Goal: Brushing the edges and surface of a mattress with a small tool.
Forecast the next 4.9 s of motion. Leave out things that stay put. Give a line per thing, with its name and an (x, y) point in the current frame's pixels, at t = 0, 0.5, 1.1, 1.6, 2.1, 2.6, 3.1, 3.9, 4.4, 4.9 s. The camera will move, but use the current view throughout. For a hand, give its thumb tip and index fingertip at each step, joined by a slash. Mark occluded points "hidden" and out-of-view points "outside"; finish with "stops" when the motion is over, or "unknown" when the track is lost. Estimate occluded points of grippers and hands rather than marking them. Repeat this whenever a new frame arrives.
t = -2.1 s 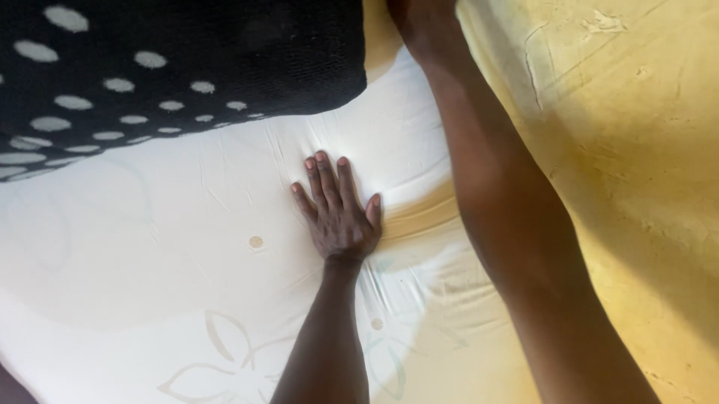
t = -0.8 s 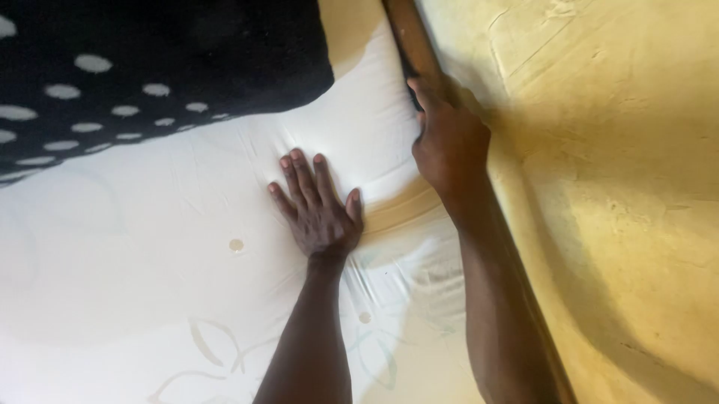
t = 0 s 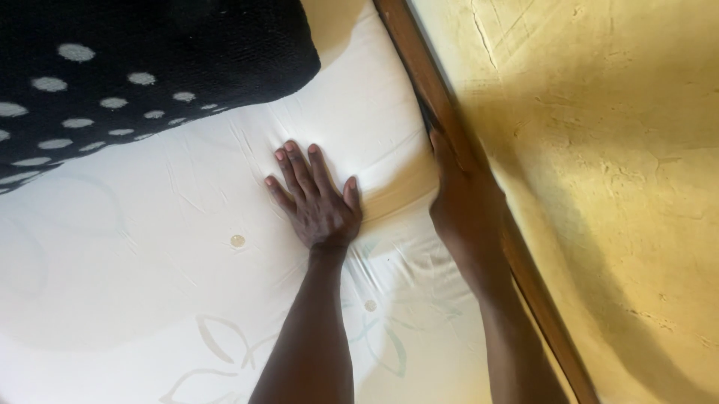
black plastic comb: (427, 118) (433, 126) (459, 267) (460, 261) (467, 271) (505, 255) (495, 249) (473, 181) (438, 107) hidden
left hand: (352, 176)/(309, 146) (353, 173)/(308, 144) (354, 177)/(312, 147) (357, 181)/(314, 150) (441, 326)/(375, 260) (427, 329)/(368, 255) (427, 324)/(370, 250) (424, 325)/(370, 252) (421, 319)/(366, 251) (426, 312)/(371, 249)
right hand: (454, 165)/(435, 129) (469, 169)/(449, 129) (481, 308)/(489, 282) (479, 299)/(489, 277) (477, 302)/(494, 287) (524, 287)/(522, 260) (516, 271)/(503, 256) (482, 196)/(491, 190) (453, 121)/(456, 100) (437, 109)/(431, 86)

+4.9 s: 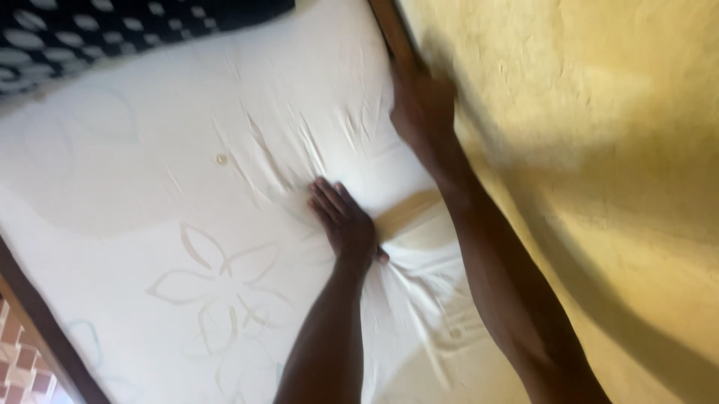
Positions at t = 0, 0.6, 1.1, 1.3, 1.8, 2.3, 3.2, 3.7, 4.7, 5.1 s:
black plastic comb: hidden hidden hidden (454, 203) (479, 248) (451, 194) (377, 33) (384, 38) (386, 41) (380, 32)
left hand: (384, 252)/(335, 185) (381, 255)/(330, 186) (382, 248)/(330, 183) (381, 256)/(328, 185) (378, 253)/(326, 183) (375, 238)/(332, 177) (381, 254)/(333, 186) (372, 241)/(332, 183) (374, 240)/(332, 178) (384, 260)/(335, 185)
right hand: (394, 57)/(388, 36) (424, 145)/(421, 140) (449, 190)/(442, 184) (467, 223)/(460, 211) (483, 273)/(486, 261) (455, 213)/(455, 197) (389, 44)/(387, 25) (398, 64)/(394, 33) (394, 71)/(397, 40) (393, 72)/(394, 35)

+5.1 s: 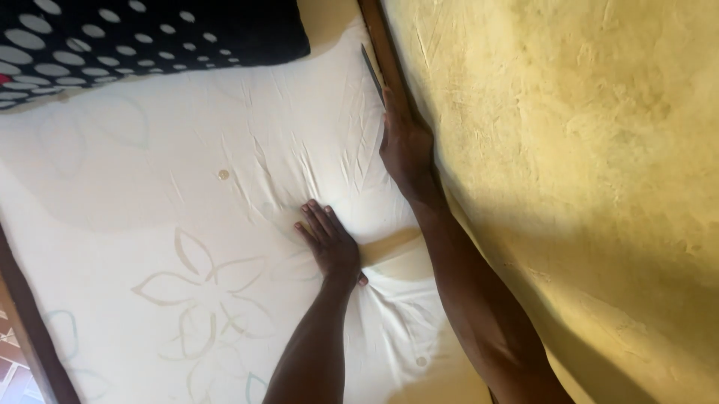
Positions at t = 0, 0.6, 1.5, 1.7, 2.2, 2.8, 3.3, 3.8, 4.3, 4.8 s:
black plastic comb: (376, 82) (369, 69) outside hidden hidden hidden hidden hidden hidden (427, 218)
left hand: (360, 280)/(322, 206) (354, 188)/(323, 145) (352, 67)/(327, 37) (353, 71)/(329, 44) (348, 70)/(326, 45) (347, 71)/(324, 44) (349, 72)/(326, 45) (348, 63)/(325, 37) (348, 65)/(326, 42) (349, 63)/(326, 36)
right hand: (385, 116)/(389, 87) (378, 109)/(380, 96) outside outside outside outside outside outside (401, 123)/(387, 90) (426, 244)/(432, 221)

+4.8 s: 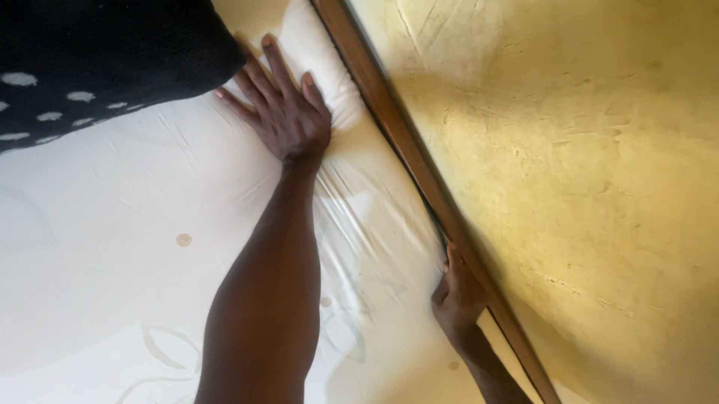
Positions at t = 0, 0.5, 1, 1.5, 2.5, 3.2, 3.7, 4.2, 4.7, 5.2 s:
black plastic comb: (442, 236) (431, 223) (439, 223) (447, 234) (476, 259) (488, 298) (497, 327) (521, 336) (457, 264) (474, 291)
left hand: (306, 68)/(264, 35) (303, 67)/(262, 35) (342, 275)/(300, 256) (360, 334)/(325, 314) (362, 312)/(329, 296) (402, 352)/(423, 317) (403, 342)/(415, 309) (411, 335)/(413, 306) stops
right hand: (446, 263)/(450, 242) (440, 259)/(445, 241) (442, 260)/(448, 244) (451, 264)/(455, 244) (490, 280)/(481, 259) (495, 307)/(494, 294) (505, 338)/(506, 325) (525, 354)/(531, 344) (466, 280)/(472, 257) (486, 322)/(483, 306)

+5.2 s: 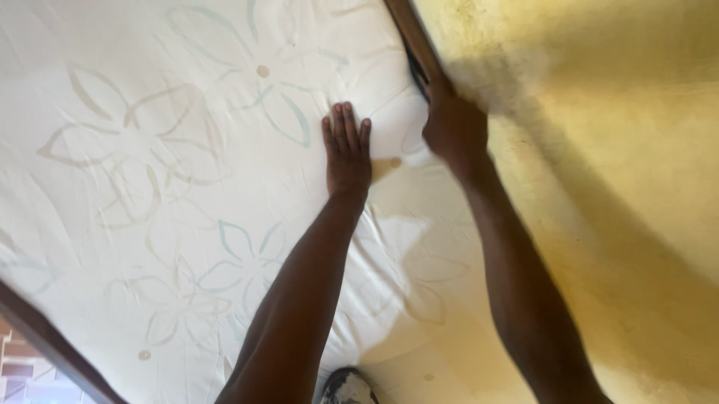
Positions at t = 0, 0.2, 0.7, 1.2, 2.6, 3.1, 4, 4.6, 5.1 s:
black plastic comb: (420, 79) (420, 199) (426, 183) (431, 188) hidden hidden hidden (526, 269) (478, 321)
left hand: (365, 153)/(367, 119) (363, 155)/(366, 120) (363, 148)/(371, 111) (368, 167)/(373, 133) (393, 240)/(396, 209) (393, 239)/(396, 207) (396, 250)/(400, 210) (382, 303)/(350, 268) (270, 384)/(210, 382)
right hand: (436, 116)/(432, 101) (427, 214)/(434, 200) (428, 211)/(434, 199) (432, 214)/(438, 201) (447, 105)/(448, 101) (470, 142)/(451, 125) (513, 232)/(495, 208) (542, 291)/(530, 257) (479, 372)/(459, 350)

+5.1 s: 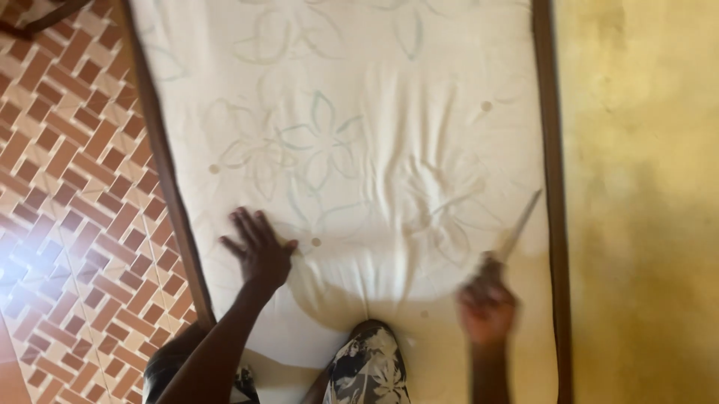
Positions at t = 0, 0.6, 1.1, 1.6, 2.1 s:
black plastic comb: (516, 232) (200, 167) (155, 49) (175, 122) (192, 187)
left hand: (298, 241)/(255, 212) (295, 245)/(276, 218) (179, 161)/(147, 141) (179, 141)/(170, 135) (164, 139)/(165, 137)
right hand: (497, 276)/(486, 254) (215, 194)/(212, 165) (173, 81)/(160, 51) (183, 51)/(167, 25) (201, 203)/(194, 175)

